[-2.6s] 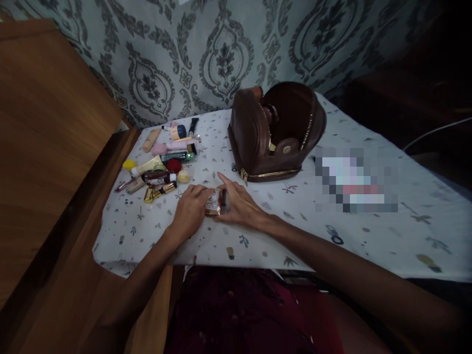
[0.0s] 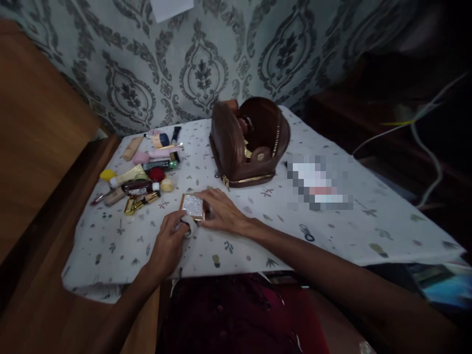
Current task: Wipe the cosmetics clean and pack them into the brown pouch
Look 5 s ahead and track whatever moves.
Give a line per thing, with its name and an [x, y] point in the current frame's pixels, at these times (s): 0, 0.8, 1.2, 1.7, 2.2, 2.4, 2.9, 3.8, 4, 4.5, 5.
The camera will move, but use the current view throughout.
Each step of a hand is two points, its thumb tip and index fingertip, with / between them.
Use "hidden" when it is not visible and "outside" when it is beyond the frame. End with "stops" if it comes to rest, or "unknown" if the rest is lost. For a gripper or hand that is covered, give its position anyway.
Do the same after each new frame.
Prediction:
gold square powder compact: [193, 206] [195, 204] [193, 206] [193, 201] [192, 207] [192, 208] [195, 205] [196, 200] [194, 198] [202, 202] [201, 193]
white wipe: [189, 224] [186, 201] [184, 201] [200, 206] [180, 196] [182, 197] [204, 210] [180, 205] [177, 202] [182, 203] [182, 203]
left hand: [177, 229]/[190, 229] [180, 208]/[186, 199] [176, 207]/[183, 199] [196, 217]/[200, 201] [175, 198]/[181, 200] [177, 201]/[183, 197] [189, 216]/[206, 206] [177, 205]/[183, 204] [177, 201]/[181, 200] [180, 202]/[187, 201] [179, 204]/[186, 195]
right hand: [200, 222]/[192, 195] [196, 213]/[197, 204] [197, 215]/[193, 201] [200, 218]/[195, 200] [196, 219]/[190, 200] [197, 220]/[190, 200] [198, 219]/[192, 202] [197, 201]/[201, 199] [196, 201]/[202, 196] [202, 192]/[198, 192] [211, 182]/[198, 185]

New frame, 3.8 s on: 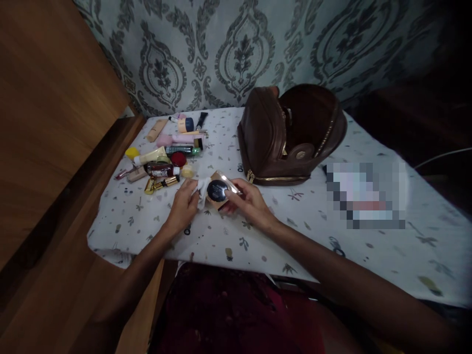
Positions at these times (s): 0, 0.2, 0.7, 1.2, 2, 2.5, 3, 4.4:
gold square powder compact: [220, 190] [218, 187] [224, 193] [225, 184] [221, 179] [219, 181] [217, 180] [329, 84]
white wipe: [201, 192] [199, 188] [204, 190] [204, 191] [201, 182] [220, 202] [225, 188] [219, 174]
left hand: [198, 191]/[204, 191] [199, 188]/[203, 187] [203, 190]/[209, 189] [201, 191]/[210, 183] [201, 188]/[200, 175] [213, 202]/[219, 198] [216, 187]/[225, 178] [220, 165]/[220, 169]
right hand: [222, 191]/[224, 190] [221, 191]/[226, 187] [227, 183]/[221, 182] [237, 174]/[223, 175] [229, 184]/[229, 171] [227, 186]/[229, 166] [223, 194]/[217, 174] [336, 96]/[325, 59]

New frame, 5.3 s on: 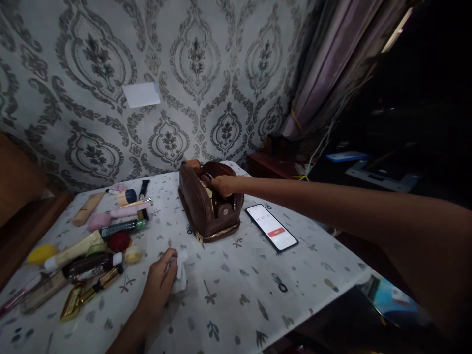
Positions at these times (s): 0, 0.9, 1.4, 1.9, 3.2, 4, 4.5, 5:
white wipe: [180, 270] [183, 277] [184, 277] [184, 278] [184, 280] [158, 270] [119, 292] [26, 316]
left hand: [178, 258]/[180, 265] [184, 262]/[183, 271] [185, 263]/[184, 272] [186, 263]/[185, 272] [185, 264]/[185, 272] [155, 254]/[160, 255] [116, 287]/[122, 282] [17, 305]/[29, 291]
right hand: [224, 195]/[211, 186] [221, 193]/[208, 181] [221, 192]/[208, 180] [220, 191]/[205, 179] [230, 227]/[225, 224] [165, 258]/[162, 265] [156, 274]/[153, 278] [154, 276]/[153, 280]

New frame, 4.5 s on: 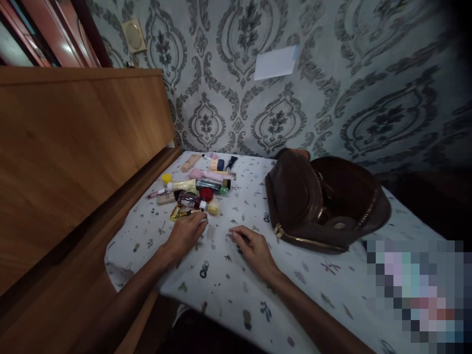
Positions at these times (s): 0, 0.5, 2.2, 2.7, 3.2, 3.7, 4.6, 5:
white wipe: [204, 226] [160, 205] [160, 203] [170, 215] [231, 243] [238, 230] [234, 239] [228, 237]
foundation bottle with black cap: [167, 198] [167, 198] [167, 195] [181, 206] [245, 230] [249, 260] [250, 266] [246, 259]
left hand: [204, 222]/[207, 222] [160, 198]/[163, 194] [166, 206]/[161, 197] [177, 220]/[173, 210] [235, 240]/[229, 236] [245, 223]/[236, 229] [242, 227]/[236, 239] [235, 221]/[227, 231]
right hand: [233, 233]/[228, 234] [231, 233]/[227, 235] [204, 240]/[197, 230] [221, 224]/[215, 219] [240, 233]/[234, 228] [247, 224]/[236, 246] [241, 230]/[237, 258] [238, 231]/[234, 255]

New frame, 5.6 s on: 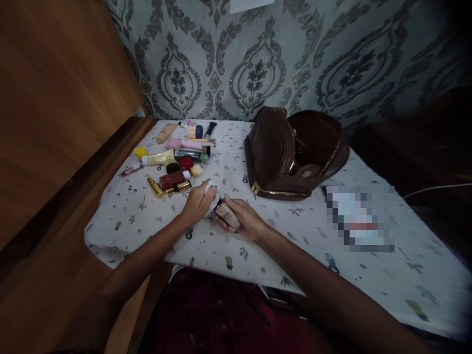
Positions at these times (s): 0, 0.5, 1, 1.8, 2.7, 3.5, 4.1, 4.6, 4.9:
white wipe: [212, 197] [215, 193] [215, 197] [213, 191] [208, 195] [210, 198] [207, 197] [219, 193] [226, 191]
foundation bottle with black cap: [227, 214] [224, 199] [227, 211] [223, 206] [224, 207] [223, 211] [221, 211] [227, 203] [234, 197]
left hand: [216, 185]/[211, 196] [229, 195]/[221, 191] [220, 187]/[216, 198] [223, 188]/[218, 196] [211, 178]/[211, 190] [211, 180]/[209, 197] [210, 177]/[206, 193] [223, 188]/[217, 199] [224, 200]/[232, 184]
right hand: [221, 194]/[217, 213] [229, 197]/[217, 200] [229, 189]/[216, 193] [212, 213]/[222, 185] [221, 201]/[217, 198] [221, 197]/[218, 201] [212, 214]/[212, 202] [225, 198]/[226, 189] [230, 192]/[231, 185]

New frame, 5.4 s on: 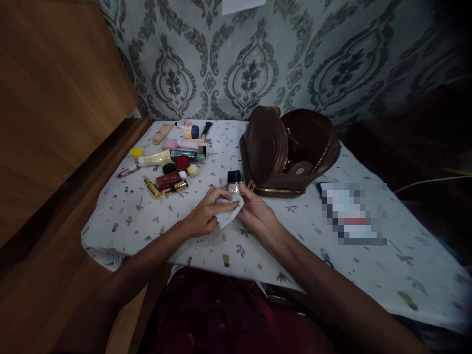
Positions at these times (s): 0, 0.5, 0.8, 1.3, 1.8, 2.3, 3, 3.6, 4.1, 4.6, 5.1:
white wipe: [229, 209] [228, 216] [225, 215] [216, 193] [231, 217] [230, 218] [217, 194] [231, 217] [224, 199] [237, 224] [219, 207]
foundation bottle with black cap: [234, 187] [234, 191] [231, 192] [229, 199] [236, 189] [235, 191] [227, 200] [230, 191] [231, 196] stops
left hand: [220, 213]/[244, 203] [223, 217]/[243, 218] [230, 220]/[238, 218] [210, 197]/[225, 183] [226, 215]/[248, 213] [233, 222]/[246, 218] [210, 197]/[224, 188] [226, 214]/[244, 210] [216, 204]/[232, 193] [235, 222]/[249, 220] [225, 207]/[229, 202]

